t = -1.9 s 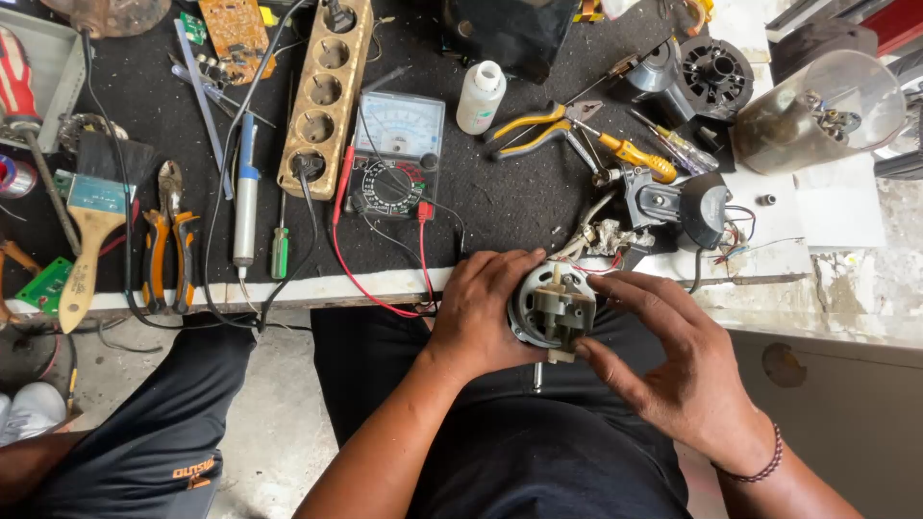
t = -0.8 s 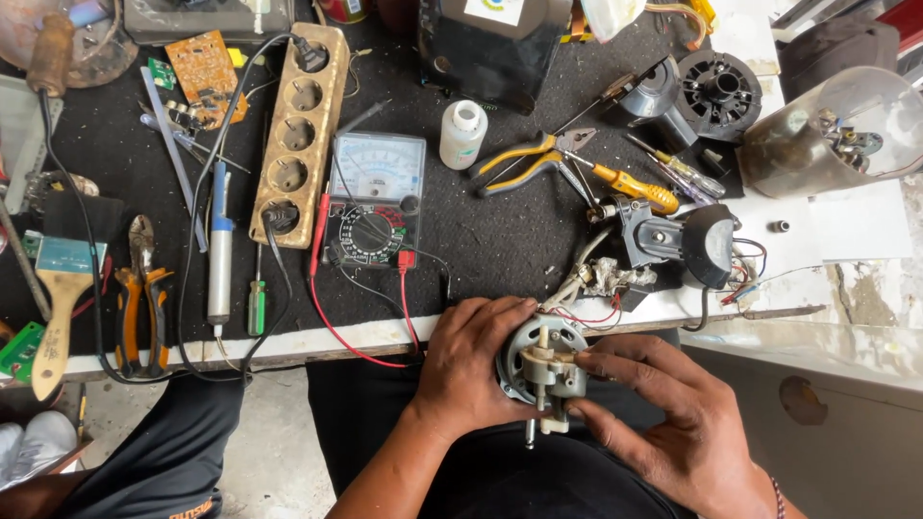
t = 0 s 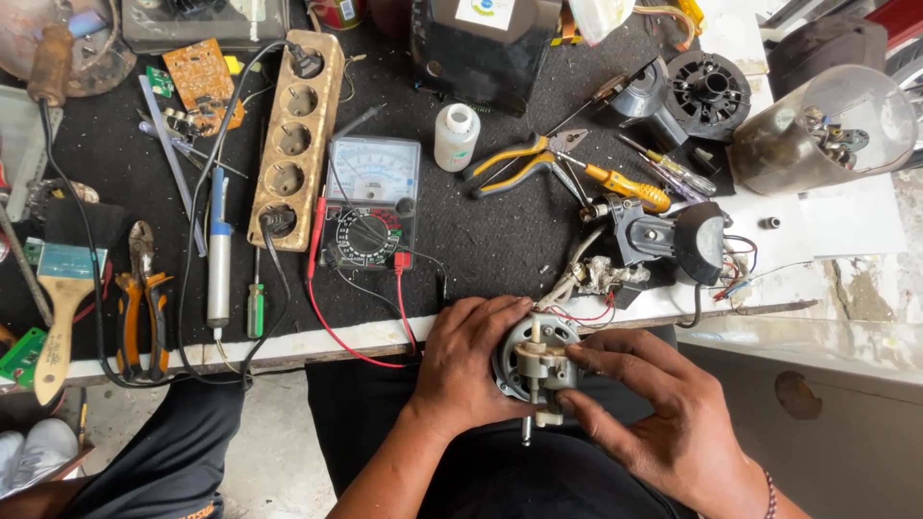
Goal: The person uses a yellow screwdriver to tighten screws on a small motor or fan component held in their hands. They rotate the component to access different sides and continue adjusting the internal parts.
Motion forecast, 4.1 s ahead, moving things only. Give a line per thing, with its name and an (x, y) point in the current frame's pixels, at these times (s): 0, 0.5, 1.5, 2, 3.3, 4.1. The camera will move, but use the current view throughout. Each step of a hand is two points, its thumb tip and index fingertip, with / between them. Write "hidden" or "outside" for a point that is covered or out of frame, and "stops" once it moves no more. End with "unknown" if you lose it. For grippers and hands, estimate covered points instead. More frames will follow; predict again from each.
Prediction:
yellow screwdriver with blue cap: (614, 182) (614, 182) (606, 175) (637, 139) (665, 324) (633, 349)
right hand: (570, 402)/(574, 354) (570, 401)/(572, 355) (611, 183)/(615, 173) (638, 152)/(641, 138) (684, 346)/(726, 278) (629, 383)/(680, 288)

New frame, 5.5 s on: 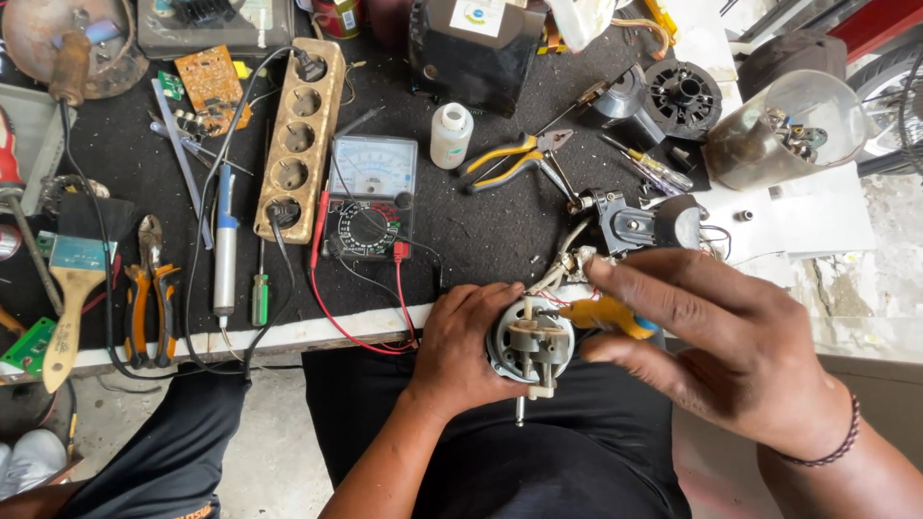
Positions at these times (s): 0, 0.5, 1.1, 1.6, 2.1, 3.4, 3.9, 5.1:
yellow screwdriver with blue cap: (593, 313) (594, 315) (595, 315) (593, 314) (596, 313) (590, 320) (598, 324) (584, 339)
right hand: (595, 359)/(605, 266) (588, 363)/(605, 274) (619, 363)/(613, 255) (620, 356)/(604, 266) (627, 351)/(596, 269) (600, 354)/(594, 296) (599, 361)/(610, 284) (616, 381)/(580, 319)

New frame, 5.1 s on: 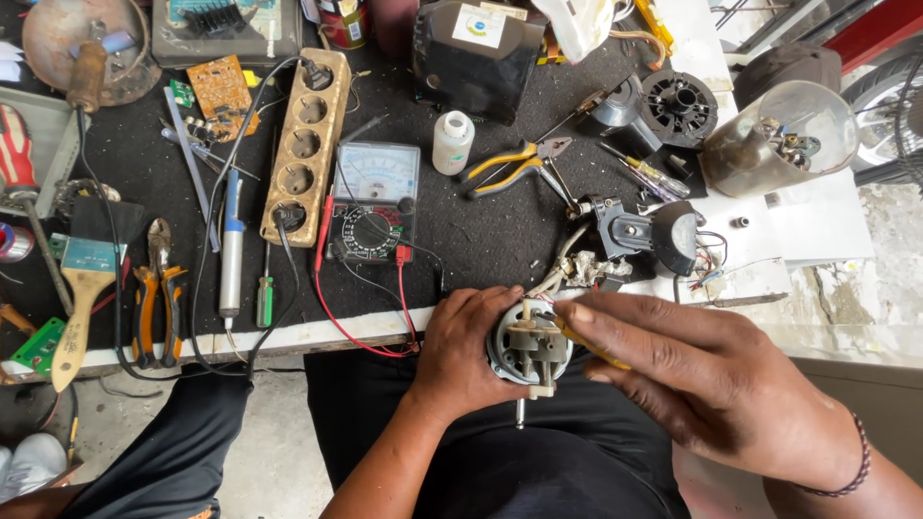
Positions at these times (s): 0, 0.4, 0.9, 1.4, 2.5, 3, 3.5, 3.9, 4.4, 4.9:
yellow screwdriver with blue cap: (580, 337) (584, 329) (584, 330) (589, 349) (590, 325) (587, 344) (610, 295) (666, 327) (653, 331) (631, 356)
right hand: (611, 379)/(575, 318) (598, 382)/(583, 301) (595, 371)/(586, 307) (585, 379)/(579, 330) (594, 382)/(595, 282) (596, 372)/(577, 325) (609, 327)/(636, 253) (672, 338)/(723, 256) (657, 337)/(709, 258) (626, 384)/(668, 307)

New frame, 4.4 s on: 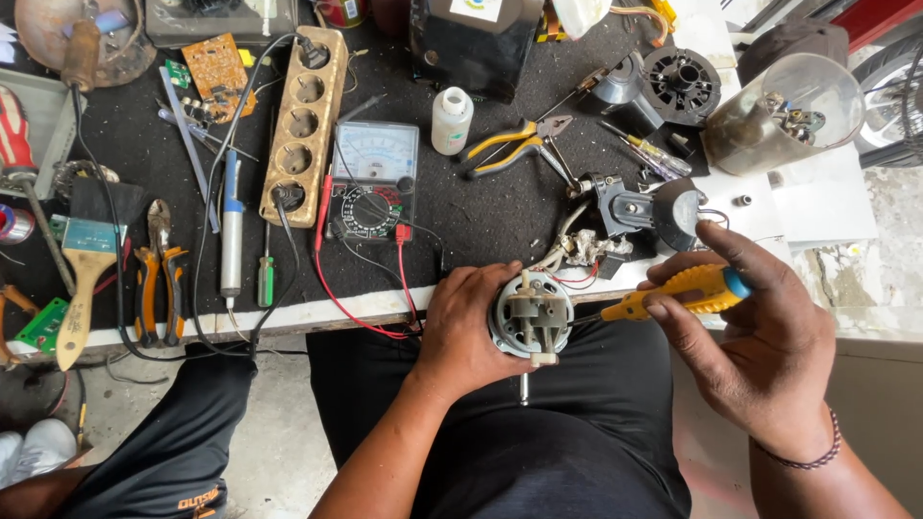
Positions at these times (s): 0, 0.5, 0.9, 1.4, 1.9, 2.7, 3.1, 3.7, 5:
yellow screwdriver with blue cap: (653, 301) (631, 325) (632, 303) (625, 308) (622, 331) (627, 350) (634, 355) (620, 359) (627, 346)
right hand: (657, 308)/(710, 226) (626, 354)/(668, 274) (623, 327)/(659, 239) (626, 339)/(629, 259) (646, 358)/(631, 293) (639, 378)/(655, 322) (644, 371)/(670, 310) (651, 379)/(658, 312) (633, 360)/(644, 288)

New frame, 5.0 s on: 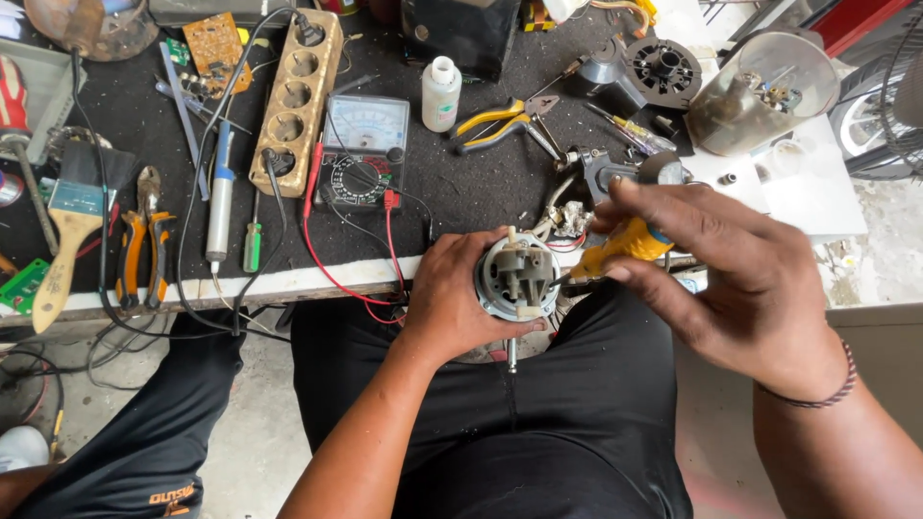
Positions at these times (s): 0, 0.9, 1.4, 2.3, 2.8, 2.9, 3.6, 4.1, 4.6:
right hand: (613, 272)/(620, 186) (616, 280)/(622, 165) (624, 271)/(626, 163) (608, 273)/(625, 200) (623, 279)/(615, 174) (610, 276)/(618, 187) (609, 280)/(609, 171) (618, 279)/(602, 183) (612, 288)/(596, 181)

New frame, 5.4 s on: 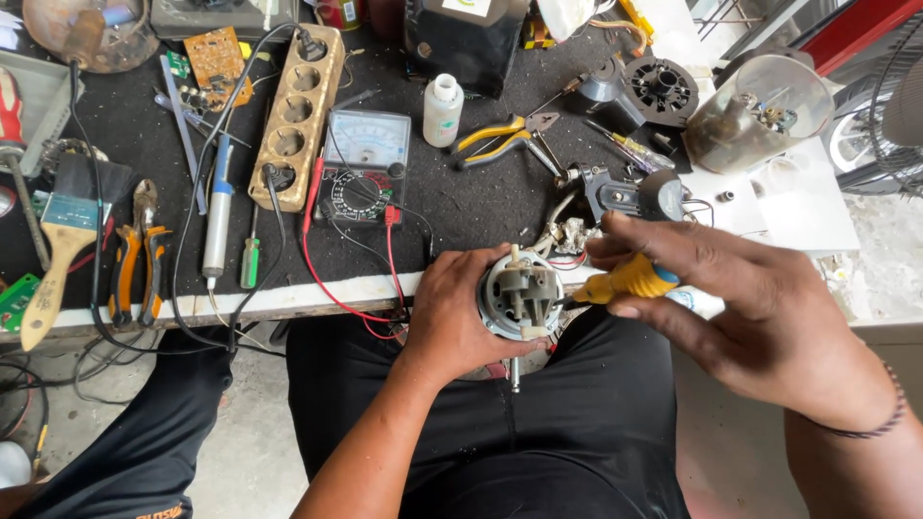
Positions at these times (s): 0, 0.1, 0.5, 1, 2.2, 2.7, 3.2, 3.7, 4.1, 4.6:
yellow screwdriver with blue cap: (610, 285) (618, 271) (610, 274) (610, 272) (603, 281) (604, 278) (605, 271) (607, 256) (669, 287) (590, 370)
right hand: (627, 317)/(612, 221) (614, 298)/(636, 206) (613, 307)/(614, 206) (629, 297)/(635, 177) (603, 313)/(615, 246) (599, 315)/(621, 239) (617, 299)/(601, 219) (604, 279)/(610, 192) (636, 294)/(635, 273) (551, 331)/(545, 301)

